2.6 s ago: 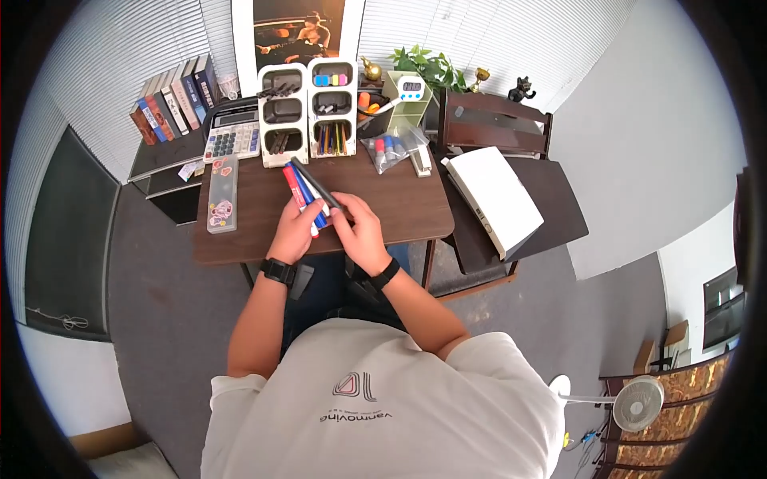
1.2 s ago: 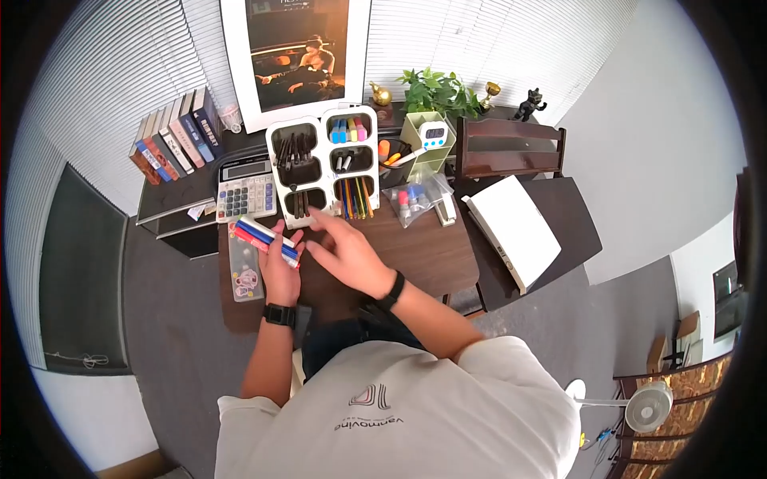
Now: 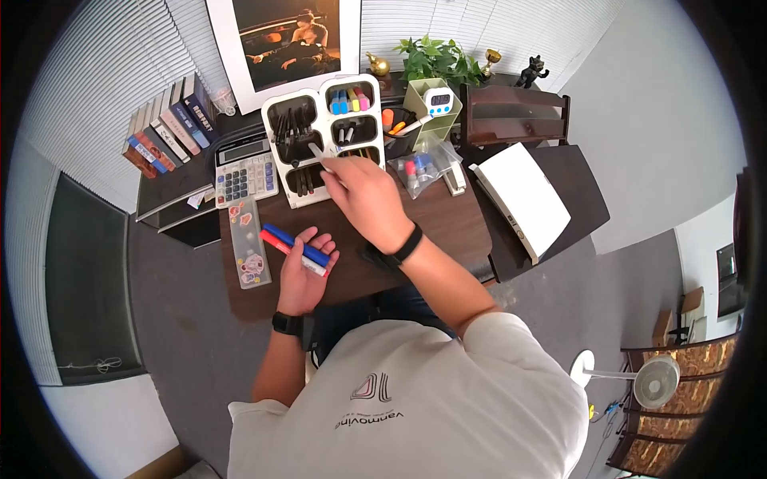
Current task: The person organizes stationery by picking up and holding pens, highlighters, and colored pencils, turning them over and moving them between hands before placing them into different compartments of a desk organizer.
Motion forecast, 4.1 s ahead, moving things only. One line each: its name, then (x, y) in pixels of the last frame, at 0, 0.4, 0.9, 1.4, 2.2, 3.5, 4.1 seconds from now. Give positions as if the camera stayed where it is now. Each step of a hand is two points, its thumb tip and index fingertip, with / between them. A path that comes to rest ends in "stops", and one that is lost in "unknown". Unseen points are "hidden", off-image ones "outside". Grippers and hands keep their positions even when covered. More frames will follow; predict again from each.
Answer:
white marker with dark cap: (316, 152) (295, 152) (295, 152) (295, 152) (295, 152) hidden hidden
blue marker: (296, 244) (293, 249) (326, 201) (302, 158) stops
red and white marker: (294, 254) (291, 260) (298, 260) (294, 260) (339, 170) (314, 153) (314, 153)
bunch of colored pencils: (363, 156) (363, 156) (363, 156) (363, 156) (363, 156) (351, 179) (358, 232)
left hand: (293, 238)/(313, 229) (283, 241)/(312, 230) (291, 242)/(323, 231) (279, 242)/(313, 233) (289, 240)/(324, 234) (297, 240)/(319, 232) (367, 218)/(380, 224)
right hand: (331, 179)/(330, 165) (311, 240)/(308, 223) (350, 217)/(348, 199) (298, 180)/(305, 160) (363, 180)/(363, 165) (354, 194)/(345, 170) (384, 283)/(384, 257)

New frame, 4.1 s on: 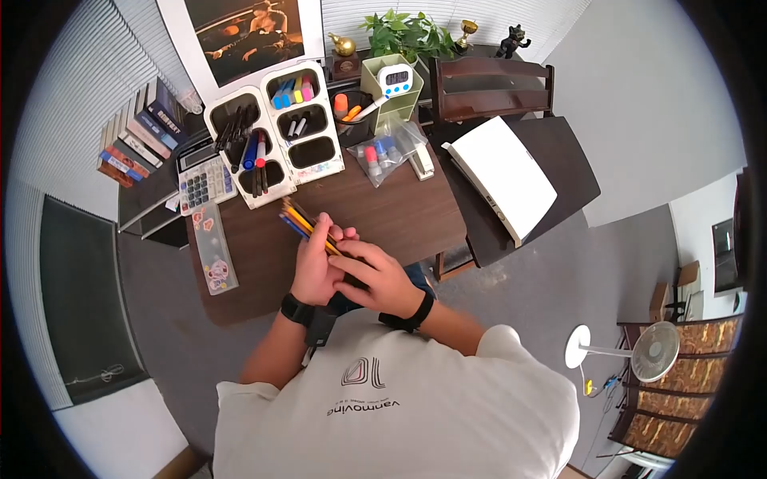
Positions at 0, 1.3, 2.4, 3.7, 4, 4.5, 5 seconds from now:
bunch of colored pencils: (312, 232) (305, 234) (299, 244) (300, 242) (300, 241) (300, 242) (291, 244)
light orange pencil: hidden (317, 225) (299, 164) (302, 168) (306, 175) stops
left hand: (320, 216)/(336, 220) (310, 238)/(321, 231) (307, 243)/(313, 226) (305, 244)/(311, 227) (306, 243)/(313, 227) (306, 242)/(312, 226) (296, 241)/(307, 229)
right hand: (342, 284)/(337, 258) (329, 248)/(331, 210) (319, 196)/(319, 178) (306, 188)/(305, 160) (311, 181)/(316, 159) (309, 188)/(310, 168) (320, 231)/(324, 209)

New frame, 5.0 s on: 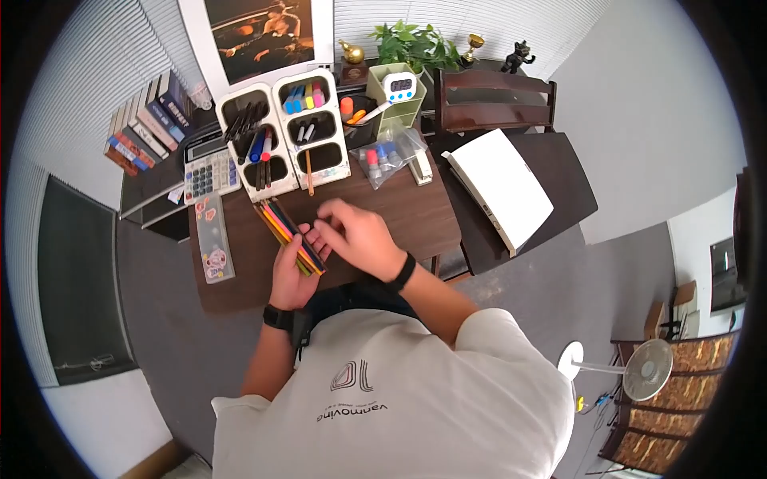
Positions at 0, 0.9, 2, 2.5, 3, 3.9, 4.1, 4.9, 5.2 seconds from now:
dark purple pencil: hidden hidden (353, 207) (326, 180) (316, 172) stops
pink pencil: hidden hidden (304, 242) (311, 244) (305, 232) (323, 168) stops
dark green pencil: hidden hidden hidden hidden hidden hidden hidden (365, 196) (331, 176)
right hand: (318, 225)/(324, 205) (357, 186)/(357, 173) (369, 222)/(367, 209) (331, 192)/(325, 173) (330, 260)/(336, 256) (332, 195)/(328, 174) (339, 220)/(338, 202) (386, 220)/(392, 206) (341, 192)/(342, 177)

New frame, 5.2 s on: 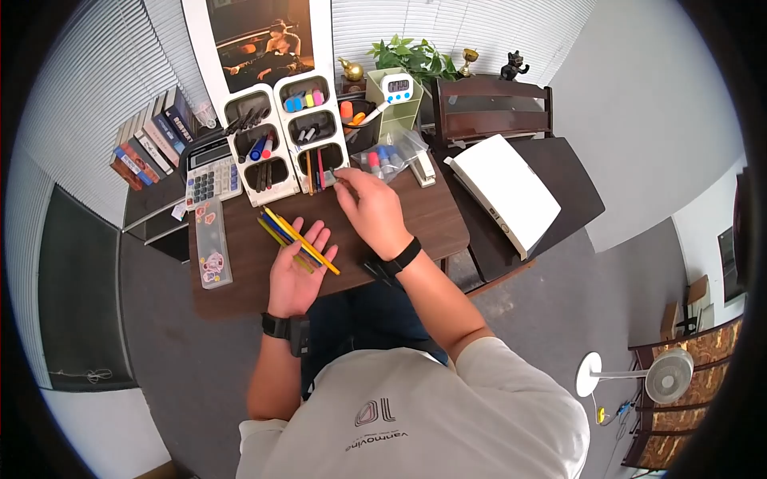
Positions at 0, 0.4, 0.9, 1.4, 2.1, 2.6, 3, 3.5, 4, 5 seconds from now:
bunch of colored pencils: (296, 242) (288, 238) (293, 238) (320, 235) (303, 240) (306, 238) (295, 239) (293, 241) (294, 242) hidden
golden yellow pencil: (308, 245) (300, 236) (368, 196) (331, 165) stops
light yellow pencil: (288, 229) (288, 231) (298, 232) (328, 235) (313, 232) (341, 167) (331, 166) stops
blue pencil: (292, 241) (288, 240) (296, 239) (322, 233) (313, 241) (311, 238) (300, 238) (335, 229) (335, 169) (335, 166)
brown pencil: hidden hidden hidden hidden hidden (305, 237) (296, 238) (301, 242) (298, 240) (343, 166)
olive green pencil: (285, 245) (283, 244) (289, 241) (313, 237) (293, 240) (299, 240) (292, 242) stops
left hand: (297, 242)/(301, 218) (294, 237)/(300, 216) (300, 237)/(308, 216) (325, 242)/(341, 229) (306, 240)/(318, 227) (311, 238)/(327, 225) (298, 236)/(318, 225) (296, 234)/(315, 219) (291, 234)/(315, 221) (284, 232)/(319, 224)
right hand: (342, 187)/(342, 172) (332, 258)/(337, 255) (382, 212)/(386, 199) (345, 192)/(338, 169) (345, 253)/(346, 241) (353, 186)/(354, 171) (339, 221)/(341, 209) (362, 238)/(363, 228) (345, 194)/(346, 173) (347, 188)/(352, 172)

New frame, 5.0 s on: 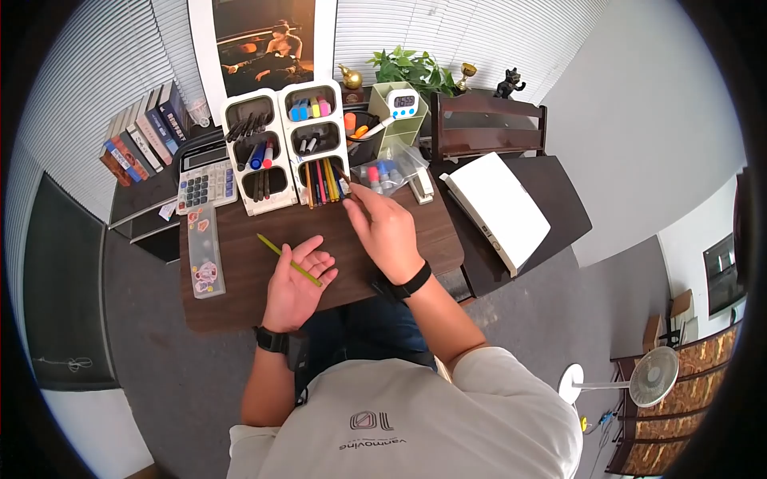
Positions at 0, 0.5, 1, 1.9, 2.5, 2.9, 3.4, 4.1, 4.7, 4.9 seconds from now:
olive green pencil: (289, 260) (290, 252) (338, 179) hidden hidden hidden hidden hidden hidden hidden
blue highlighter: (295, 114) (295, 114) (295, 114) (310, 193) (325, 253) (348, 246) (364, 238) (359, 246) (343, 267) (337, 268)
blue highlighter: (302, 111) (302, 111) (302, 111) (306, 197) (312, 258) (334, 247) (350, 239) (343, 241) (335, 243) (307, 241)
yellow highlighter: (315, 109) (315, 109) (315, 109) (305, 204) (302, 266) (315, 262) (265, 249) (272, 251) (319, 258) (294, 251)
pink highlighter: (325, 108) (325, 108) (325, 108) (305, 211) (297, 278) (307, 273) (259, 263) (264, 263) (309, 274) (287, 267)
left hand: (282, 245)/(319, 238) (286, 244)/(327, 238) (287, 245)/(325, 242) (290, 247)/(321, 244) (332, 266)/(327, 243) (330, 269)/(322, 246) (267, 244)/(278, 224) (278, 247)/(286, 230) (332, 263)/(325, 240) (317, 259)/(311, 241)
right hand: (352, 204)/(357, 188) (327, 296)/(319, 281) (346, 201)/(349, 191) (307, 122)/(293, 109) (350, 284)/(353, 256) (336, 262)/(334, 238) (366, 230)/(357, 218) (353, 241)/(350, 222) (341, 257)/(339, 231) (342, 255)/(339, 228)

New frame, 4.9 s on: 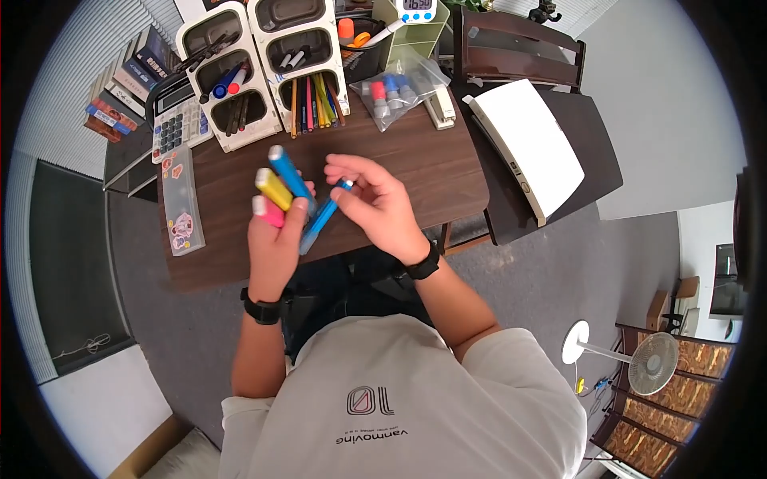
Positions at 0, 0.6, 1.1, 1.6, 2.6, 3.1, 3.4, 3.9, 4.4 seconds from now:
blue highlighter: (325, 216) (331, 185) (344, 197) (287, 181) (278, 184) (268, 6) (245, 15) stops
blue highlighter: (291, 178) (303, 199) (329, 192) (276, 187) (273, 192) (268, 201) (263, 201) (253, 201) (285, 17)
yellow highlighter: (277, 192) (287, 202) (309, 202) (266, 197) (265, 209) (254, 205) (250, 205) (255, 209) (256, 202)
pink highlighter: (268, 212) (289, 225) (296, 222) (252, 213) (250, 214) (236, 210) (234, 212) (237, 217) (246, 215)
left hand: (301, 201)/(296, 179) (311, 206)/(301, 182) (320, 211)/(308, 189) (292, 208)/(290, 189) (294, 225)/(296, 190) (257, 203)/(279, 186) (256, 204)/(276, 187) (253, 202)/(272, 184) (248, 199)/(274, 175)
right hand: (332, 197)/(328, 161) (315, 181)/(319, 161) (324, 214)/(321, 182) (311, 234)/(307, 186) (305, 245)/(293, 221) (268, 32)/(273, 17) (257, 101)/(249, 70) (288, 223)/(271, 190) (274, 23)/(285, 8)

